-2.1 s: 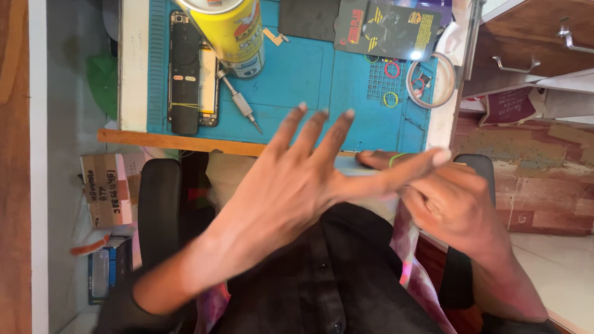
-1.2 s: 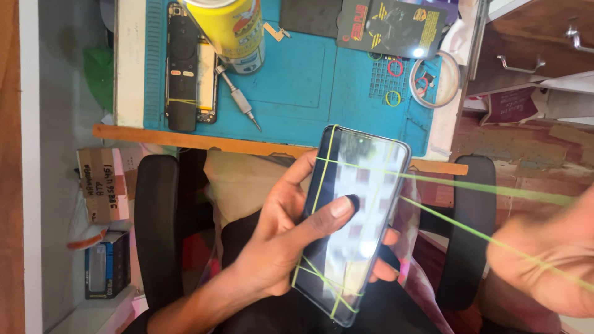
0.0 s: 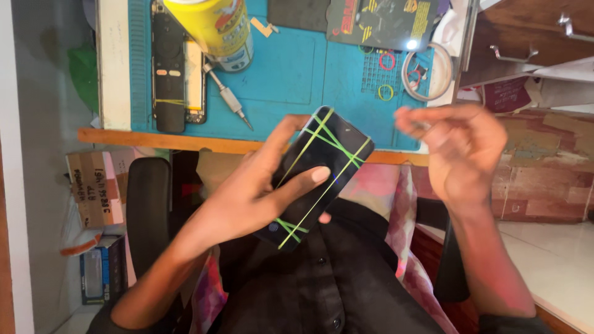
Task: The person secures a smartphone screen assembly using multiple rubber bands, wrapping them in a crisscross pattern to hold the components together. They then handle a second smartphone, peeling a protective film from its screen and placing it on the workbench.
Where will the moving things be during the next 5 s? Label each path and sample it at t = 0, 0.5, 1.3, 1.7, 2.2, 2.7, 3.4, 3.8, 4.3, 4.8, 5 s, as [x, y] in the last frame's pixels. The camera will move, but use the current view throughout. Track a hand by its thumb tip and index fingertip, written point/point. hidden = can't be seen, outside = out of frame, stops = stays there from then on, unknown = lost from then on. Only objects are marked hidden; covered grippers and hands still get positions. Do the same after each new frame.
light blue smartphone: [314, 178] [299, 154] [316, 103] [319, 130] [359, 183] [358, 184] [382, 195] [368, 158] [390, 141] [400, 193] [384, 212]
green rubber band: [334, 142] [311, 109] [319, 68] [328, 91] [389, 181] [406, 182] [434, 184] [402, 118] [416, 89] [452, 184] [421, 208]
pink rubber band: [386, 61] [386, 61] [343, 117] [440, 154] [381, 181] [380, 192] [378, 208] [401, 202] [444, 154] [471, 195] [411, 226]
left hand: [328, 174]/[330, 130] [314, 148]/[291, 88] [343, 124]/[338, 120] [337, 147]/[330, 147] [342, 205]/[402, 135] [321, 210]/[386, 167] [347, 220]/[350, 192] [338, 174]/[333, 154] [349, 168]/[343, 144] [359, 223]/[363, 192] [308, 232]/[349, 218]
right hand: [432, 138]/[430, 115] [411, 86]/[413, 73] [360, 127]/[352, 125] [452, 182]/[447, 125] [382, 217]/[363, 175] [374, 228]/[364, 168] [397, 241]/[373, 159] [477, 300]/[427, 228] [533, 300]/[552, 195] [405, 222]/[476, 98] [372, 251]/[396, 152]

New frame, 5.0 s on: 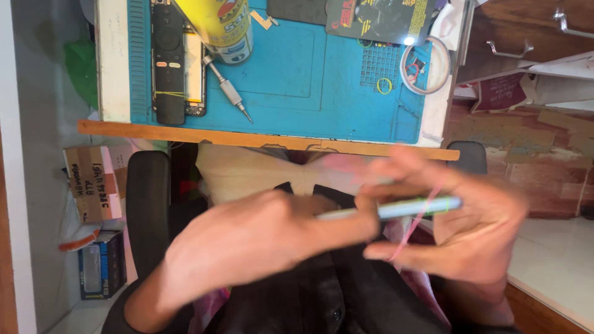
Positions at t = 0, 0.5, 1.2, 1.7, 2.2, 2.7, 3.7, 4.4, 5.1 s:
light blue smartphone: [385, 211] [343, 186] [339, 197] [339, 199] [339, 202] [341, 173] [333, 139] [322, 134] [323, 132]
green rubber band: [422, 207] [386, 176] [387, 187] [387, 190] [388, 195] [389, 169] [380, 153] [373, 139] [373, 134]
pink rubber band: [416, 223] [347, 188] [340, 192] [340, 194] [342, 199] [354, 170] [331, 140] [321, 133] [330, 132]
left hand: [309, 231]/[350, 217] [336, 198]/[332, 164] [335, 158]/[333, 165] [331, 150]/[335, 167] [331, 151]/[338, 168] [284, 104]/[311, 114] [265, 131]/[265, 85] [257, 135]/[247, 88] [267, 139]/[246, 96]
right hand: [375, 249]/[398, 151] [373, 181]/[359, 158] [385, 148]/[330, 154] [388, 153]/[351, 158] [380, 180]/[353, 163] [402, 122]/[360, 137] [399, 180]/[390, 116] [383, 158]/[403, 117] [382, 150]/[388, 117]

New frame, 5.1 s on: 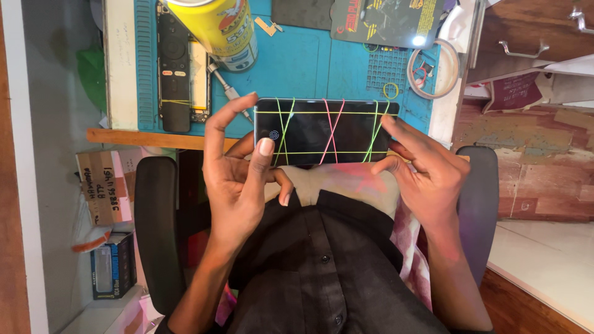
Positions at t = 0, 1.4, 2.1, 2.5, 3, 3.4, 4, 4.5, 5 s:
light blue smartphone: [326, 132] [390, 150] [353, 135] [510, 40] hidden hidden hidden hidden hidden
green rubber band: [376, 133] [425, 116] [413, 124] hidden hidden hidden hidden hidden hidden
pink rubber band: [332, 132] [388, 143] [354, 139] [514, 44] hidden hidden hidden hidden hidden
left hand: [268, 140]/[247, 97] [323, 210]/[367, 180] [295, 146]/[314, 121] [283, 101]/[299, 113] [293, 119]/[302, 113] [291, 108]/[302, 109] [284, 103]/[296, 105] stops
right hand: [386, 148]/[392, 116] [420, 159]/[465, 75] [428, 125]/[400, 101] [589, 52]/[562, 31] outside outside outside outside outside

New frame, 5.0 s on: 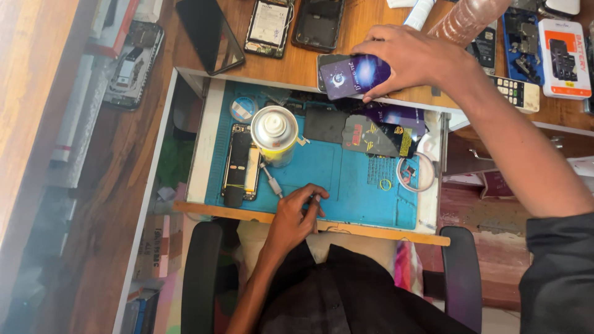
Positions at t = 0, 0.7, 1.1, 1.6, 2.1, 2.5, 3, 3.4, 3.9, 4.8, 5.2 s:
smartphone with cracked screen: [353, 76] [344, 187] [331, 212] [315, 232] [320, 232] [318, 229] [323, 228] [322, 229] [321, 231] [342, 238] [354, 249]
replacement screen with purple film: [362, 74] [355, 189] [376, 167] [332, 172] stops
black and purple screen protector packets: [379, 135] [379, 135] [379, 135] [378, 135] [400, 144] [531, 177] [480, 206] [438, 227] hidden hidden hidden
thin metal pry blade: hidden hidden hidden hidden hidden hidden hidden hidden [458, 179] [477, 178] [426, 191]
left hand: [318, 198]/[325, 197] [305, 189]/[342, 165] [289, 190]/[337, 187] [283, 199]/[329, 204] [296, 198]/[328, 200] [300, 196]/[327, 199] [308, 194]/[329, 196] [309, 194]/[328, 196] [310, 197]/[325, 196] [303, 198]/[359, 204] [314, 194]/[385, 214]
right hand: [366, 104]/[356, 50] [348, 219]/[362, 170] [368, 177]/[374, 158] [366, 145]/[379, 127] [403, 153]/[424, 140] [528, 188]/[541, 187] [473, 209]/[480, 201] [448, 225]/[446, 226] [465, 174]/[465, 174] [476, 176]/[485, 175] [430, 193]/[431, 177]

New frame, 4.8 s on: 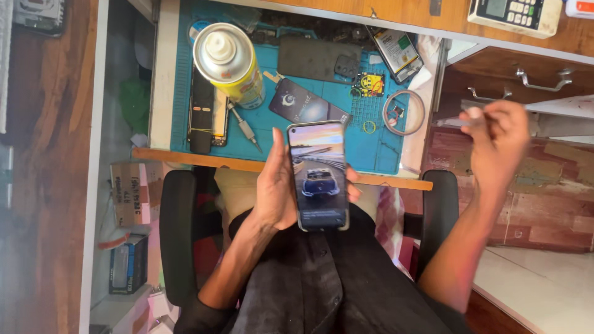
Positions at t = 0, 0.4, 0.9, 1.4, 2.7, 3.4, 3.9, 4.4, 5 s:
smartphone with cracked screen: [318, 176] [328, 185] [319, 173] [327, 175] [320, 177] [321, 179] [324, 179] [325, 184] [322, 208]
thin metal pry blade: [473, 109] [414, 121] [385, 126] [378, 122] [367, 129] [361, 132] [361, 134] [359, 141] [338, 169]
left hand: [271, 132]/[337, 138] [281, 124]/[361, 141] [264, 122]/[347, 131] [273, 121]/[344, 114] [281, 128]/[346, 118] [292, 130]/[346, 125] [297, 132]/[348, 122] [300, 138]/[347, 129] [338, 190]/[321, 155]
right hand: [472, 107]/[482, 106] [418, 122]/[420, 104] [393, 130]/[389, 110] [390, 128]/[387, 111] [373, 129]/[375, 113] [366, 133]/[368, 111] [365, 135]/[368, 113] [368, 134]/[361, 118] [348, 171]/[342, 157]

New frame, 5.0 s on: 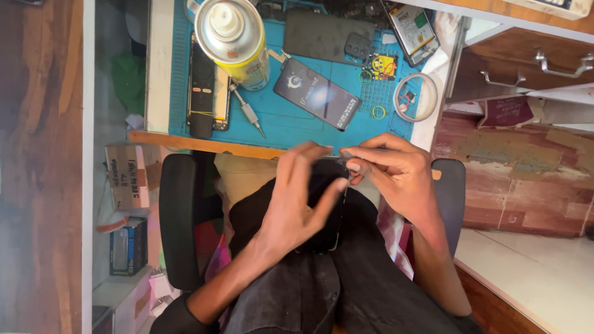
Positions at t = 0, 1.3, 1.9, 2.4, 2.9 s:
smartphone with cracked screen: [325, 204] [321, 240] [324, 248] [326, 239] [329, 225]
thin metal pry blade: [343, 162] [338, 197] [379, 165] [376, 158] [358, 139]
left hand: [342, 185]/[325, 148] [340, 230]/[335, 188] [345, 236]/[331, 191] [346, 222]/[328, 172] [349, 211]/[332, 164]
right hand: [352, 165]/[346, 150] [350, 198]/[346, 183] [384, 162]/[384, 154] [380, 155]/[381, 147] [359, 142]/[361, 132]

